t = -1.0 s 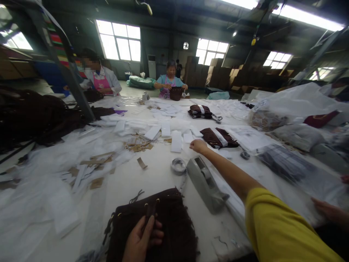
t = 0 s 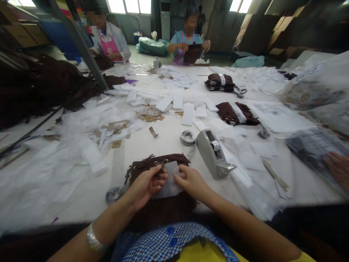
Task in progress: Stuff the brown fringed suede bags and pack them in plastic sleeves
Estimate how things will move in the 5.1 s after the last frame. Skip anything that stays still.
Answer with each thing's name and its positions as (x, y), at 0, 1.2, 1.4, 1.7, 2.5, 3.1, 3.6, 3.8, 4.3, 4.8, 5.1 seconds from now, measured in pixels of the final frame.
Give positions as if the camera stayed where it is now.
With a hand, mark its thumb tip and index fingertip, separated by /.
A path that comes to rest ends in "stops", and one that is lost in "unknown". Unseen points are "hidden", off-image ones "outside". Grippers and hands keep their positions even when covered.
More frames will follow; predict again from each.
brown fringed suede bag: (159, 189) (160, 195) (156, 196) stops
small white wrapping sheet: (170, 180) (161, 188) (160, 188) (160, 188) (158, 185) (157, 189) (156, 190) (156, 191) stops
left hand: (161, 167)/(165, 171) (158, 183)/(158, 180) (159, 180)/(157, 178) (159, 180)/(157, 178) (156, 189)/(162, 177) (157, 187)/(156, 181) (162, 188)/(157, 186) (162, 188)/(157, 187) (163, 188)/(157, 187) (161, 188)/(157, 186) (160, 189)/(157, 188)
right hand: (174, 177)/(174, 177) (164, 177)/(162, 178) (166, 177)/(162, 176) (173, 172)/(165, 176) (160, 179)/(162, 184) (162, 180)/(159, 184) (209, 166)/(206, 162) (230, 157)/(225, 160) (236, 173)/(233, 172) (175, 183)/(176, 188) (154, 178)/(163, 185)

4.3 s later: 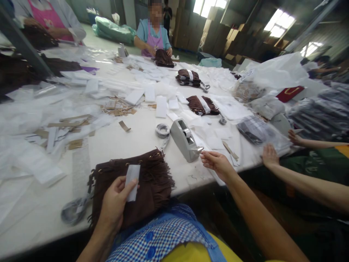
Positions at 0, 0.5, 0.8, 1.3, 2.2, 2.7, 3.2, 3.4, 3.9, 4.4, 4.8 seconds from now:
left hand: (139, 179)/(134, 179) (137, 179)/(133, 179) (136, 180)/(133, 180) (133, 182)/(134, 181) (138, 181)/(134, 180) (138, 181)/(133, 180) (137, 183)/(134, 180) (136, 186)/(134, 179) stops
right hand: (203, 152)/(201, 152) (151, 169)/(153, 175) (128, 171)/(139, 176) (130, 174)/(135, 178) (198, 140)/(196, 142) (204, 151)/(201, 152) (159, 174)/(157, 175) (132, 185)/(130, 167) (136, 185)/(137, 160) (136, 184)/(142, 155) (134, 181)/(141, 153)

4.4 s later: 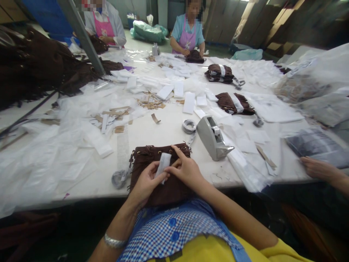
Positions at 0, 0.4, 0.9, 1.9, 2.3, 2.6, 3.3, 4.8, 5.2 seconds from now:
brown fringed suede bag: (162, 174) (162, 174) (163, 173) (158, 166) (158, 156) (159, 156) (157, 154) (154, 151) (156, 150)
small white wrapping sheet: (163, 167) (163, 165) (165, 164) (160, 154) (158, 145) (158, 145) (157, 143) (153, 140) (155, 139)
left hand: (168, 172)/(167, 164) (168, 170)/(167, 163) (130, 194)/(130, 188) (150, 167)/(154, 162) (144, 181)/(152, 171) (143, 184)/(150, 172) (156, 163)/(164, 157) (149, 165)/(159, 154) (149, 170)/(162, 159)
right hand: (166, 169)/(172, 145) (166, 165)/(171, 143) (179, 202)/(174, 193) (172, 184)/(163, 182) (190, 165)/(179, 159) (198, 168)/(187, 160) (164, 193)/(163, 172) (161, 187)/(158, 177) (155, 189)/(154, 168)

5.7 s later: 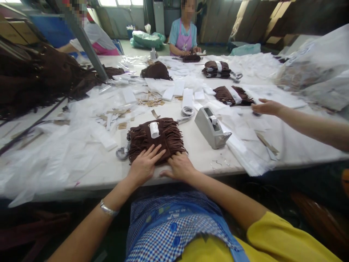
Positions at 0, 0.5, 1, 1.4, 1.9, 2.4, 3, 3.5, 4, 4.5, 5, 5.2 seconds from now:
white rectangular foam pad: (188, 98) (188, 98) (188, 98) (186, 96) (184, 79) (153, 187) (166, 160) (166, 154) (168, 149) (164, 159) hidden hidden
left hand: (152, 163)/(165, 151) (162, 168)/(168, 156) (166, 165)/(168, 153) (163, 164)/(167, 152) (155, 169)/(167, 155) (148, 165)/(163, 151) (157, 173)/(165, 155) (154, 159)/(161, 149) (155, 153)/(163, 146) (155, 160)/(165, 151) (155, 164)/(165, 157) (157, 162)/(163, 156)
right hand: (159, 174)/(168, 162) (177, 166)/(171, 160) (172, 164)/(166, 157) (185, 96)/(192, 90) (185, 81)/(187, 80) (164, 189)/(157, 187) (165, 168)/(160, 165) (168, 167)/(163, 160) (165, 166)/(160, 161) (173, 163)/(168, 160) (171, 156)/(165, 153) (170, 155)/(165, 152)

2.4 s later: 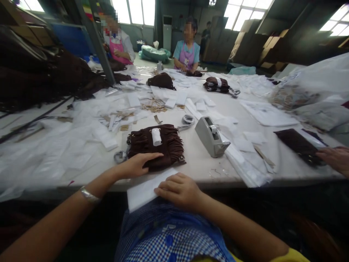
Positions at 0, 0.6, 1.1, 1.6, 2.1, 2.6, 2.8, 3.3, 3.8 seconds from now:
white rectangular foam pad: (152, 189) (166, 165) (166, 158) (168, 153) (164, 163) hidden hidden hidden hidden
left hand: (147, 167)/(164, 155) (156, 176)/(166, 159) (154, 163)/(162, 153) (156, 157)/(165, 150) (155, 163)/(166, 155) (155, 168)/(166, 161) (157, 166)/(163, 160) (157, 172)/(166, 165) (157, 172)/(166, 164)
right hand: (164, 192)/(157, 189) (164, 172)/(160, 169) (168, 172)/(163, 164) (165, 171)/(160, 165) (173, 168)/(168, 164) (172, 161)/(166, 157) (171, 159)/(166, 157) (172, 164)/(168, 162) (170, 164)/(167, 161)

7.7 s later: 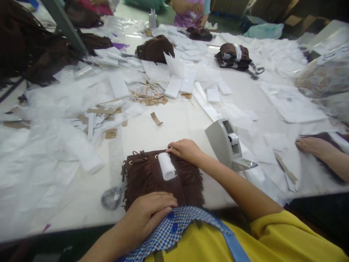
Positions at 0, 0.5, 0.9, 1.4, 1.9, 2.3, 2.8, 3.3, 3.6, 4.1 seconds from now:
brown fringed suede bag: (164, 182) (165, 191) (162, 195) (162, 195) (165, 193) (163, 195) (163, 195) (162, 193) (163, 192) (164, 188)
small white wrapping sheet: (167, 166) (163, 179) (165, 176) (165, 173) (165, 173) (165, 173) (165, 173) hidden hidden hidden
long white wrapping strip: hidden hidden hidden hidden (275, 148) (197, 172) (175, 192) (170, 189) (169, 185) (171, 197)
left hand: (170, 209)/(180, 205) (179, 227)/(179, 214) (170, 212)/(180, 201) (168, 211)/(182, 204) (174, 210)/(181, 195) (166, 201)/(168, 185) (164, 208)/(177, 194) (163, 206)/(175, 193) (157, 209)/(172, 190) (177, 217)/(176, 195)
right hand: (167, 151)/(170, 149) (171, 186)/(161, 176) (181, 188)/(171, 181) (248, 158)/(253, 156) (280, 139)/(267, 136) (187, 201)/(182, 171) (171, 191)/(164, 175) (144, 131)/(141, 137) (147, 139)/(155, 144) (169, 138)/(171, 142)

